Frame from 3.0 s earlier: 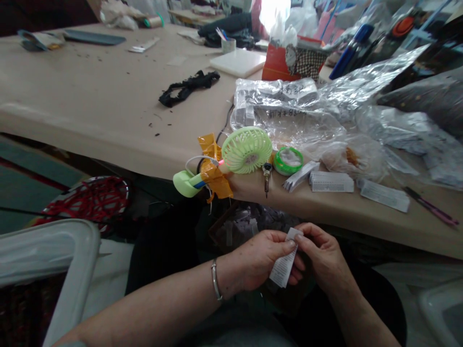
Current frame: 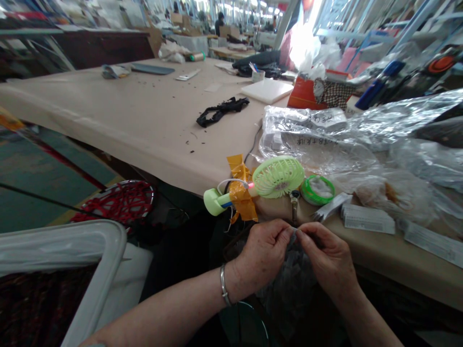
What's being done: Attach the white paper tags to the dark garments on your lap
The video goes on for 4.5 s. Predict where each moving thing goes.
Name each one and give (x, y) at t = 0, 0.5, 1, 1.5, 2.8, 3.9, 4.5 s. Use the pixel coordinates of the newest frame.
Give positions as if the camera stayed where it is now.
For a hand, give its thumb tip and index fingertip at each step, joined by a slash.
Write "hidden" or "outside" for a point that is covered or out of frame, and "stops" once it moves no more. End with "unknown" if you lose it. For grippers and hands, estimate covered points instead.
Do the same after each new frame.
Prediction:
white paper tag: hidden hidden hidden (329, 237) (320, 273) (309, 280) (309, 285)
left hand: (289, 231)/(294, 243) (289, 230)/(294, 243) (282, 248)/(288, 251) (314, 243)/(324, 257) (337, 252)/(334, 262) (316, 257)/(321, 267) (330, 267)/(325, 272)
right hand: (298, 234)/(296, 237) (299, 233)/(296, 237) (323, 236)/(326, 217) (335, 259)/(328, 257) (329, 295)/(316, 292) (417, 268)/(414, 253) (323, 295)/(311, 293)

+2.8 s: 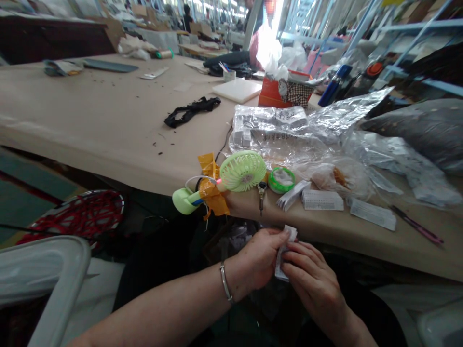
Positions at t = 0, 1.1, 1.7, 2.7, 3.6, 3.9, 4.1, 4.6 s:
white paper tag: (284, 253) (278, 262) (276, 265) (273, 265) (273, 277) (276, 286) (274, 283) (268, 274)
left hand: (297, 232)/(296, 241) (284, 240)/(289, 248) (291, 246)/(289, 251) (283, 248)/(280, 252) (289, 257)/(290, 275) (295, 269)/(292, 286) (292, 265)/(291, 281) (286, 257)/(285, 270)
right hand: (292, 270)/(281, 270) (359, 236)/(357, 225) (288, 272)/(277, 271) (282, 279)/(270, 277) (285, 262)/(278, 247) (293, 273)/(279, 262) (288, 271)/(277, 253) (282, 261)/(277, 243)

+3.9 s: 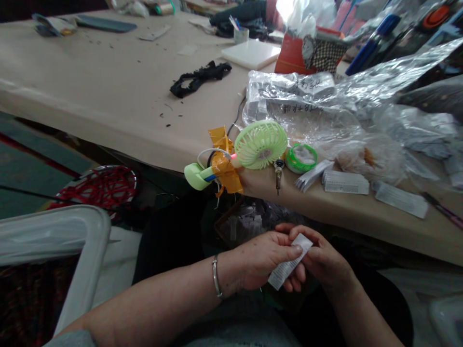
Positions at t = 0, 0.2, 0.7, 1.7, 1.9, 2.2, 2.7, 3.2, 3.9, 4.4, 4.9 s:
white paper tag: (289, 262) (288, 260) (281, 251) (275, 208) (276, 203) (277, 200) (277, 198) hidden hidden hidden hidden
white paper tag: hidden hidden hidden hidden hidden hidden hidden hidden hidden (308, 195) (297, 230)
left hand: (312, 249)/(307, 263) (310, 244)/(305, 259) (303, 237)/(299, 249) (274, 212)/(279, 219) (273, 202)/(277, 210) (272, 199)/(276, 209) (272, 196)/(277, 207) (267, 210)/(273, 216) (263, 229)/(270, 233) (284, 229)/(286, 235) (307, 214)/(310, 219)
right hand: (309, 252)/(292, 241) (302, 250)/(291, 232) (296, 240)/(291, 223) (281, 209)/(282, 215) (279, 203)/(279, 208) (280, 200)/(279, 204) (279, 197)/(278, 202) (297, 204)/(294, 202) (321, 188)/(319, 183) (314, 205)/(306, 199) (322, 226)/(323, 207)

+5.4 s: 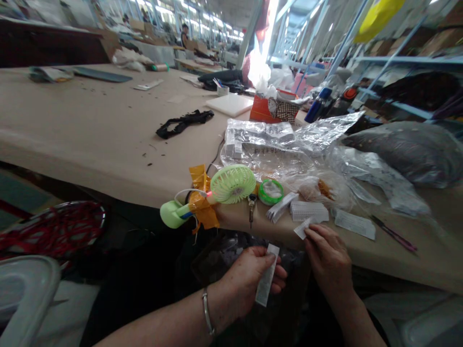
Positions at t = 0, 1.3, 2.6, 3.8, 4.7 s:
white paper tag: (267, 275) (264, 280) (258, 280) (259, 291) (256, 289)
left hand: (275, 255)/(279, 260) (271, 258)/(275, 265) (269, 257)/(266, 265) (275, 274)/(275, 286) (271, 270)/(273, 280)
right hand: (308, 240)/(305, 231) (331, 242)/(348, 222) (267, 293)/(258, 293) (275, 270)/(271, 255) (272, 267)/(270, 258)

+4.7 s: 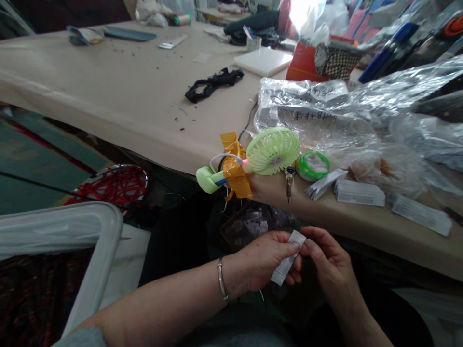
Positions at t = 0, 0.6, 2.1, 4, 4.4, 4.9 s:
white paper tag: (287, 258) (284, 226) (286, 204) hidden hidden hidden
left hand: (308, 245)/(308, 255) (290, 231)/(290, 244) (282, 201)/(284, 215) unknown
right hand: (306, 242)/(302, 233) (291, 225)/(289, 231) (291, 205)/(289, 208) (340, 182)/(332, 171) (339, 188)/(338, 184) (321, 209)/(317, 205)

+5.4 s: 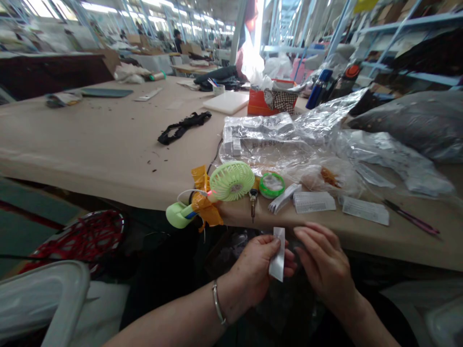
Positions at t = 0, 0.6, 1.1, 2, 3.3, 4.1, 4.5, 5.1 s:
white paper tag: (278, 254) (282, 259) (287, 262) (280, 268) (274, 277) (273, 286) (271, 286) (261, 275)
white paper tag: hidden (302, 230) (286, 268) hidden hidden hidden hidden hidden
white paper tag: hidden hidden hidden (343, 233) (274, 277) (273, 286) (271, 286) (261, 275)
left hand: (283, 240)/(286, 245) (290, 242)/(296, 248) (299, 249)/(295, 253) (286, 250)/(291, 256) (283, 254)/(290, 265) (288, 270)/(288, 283) (287, 268)/(287, 282) (271, 258)/(273, 273)
right hand: (298, 249)/(293, 235) (307, 245)/(301, 244) (293, 279)/(283, 280) (344, 249)/(338, 243) (295, 266)/(295, 259) (289, 272)/(283, 253) (287, 271)/(280, 254) (271, 251)/(273, 256)

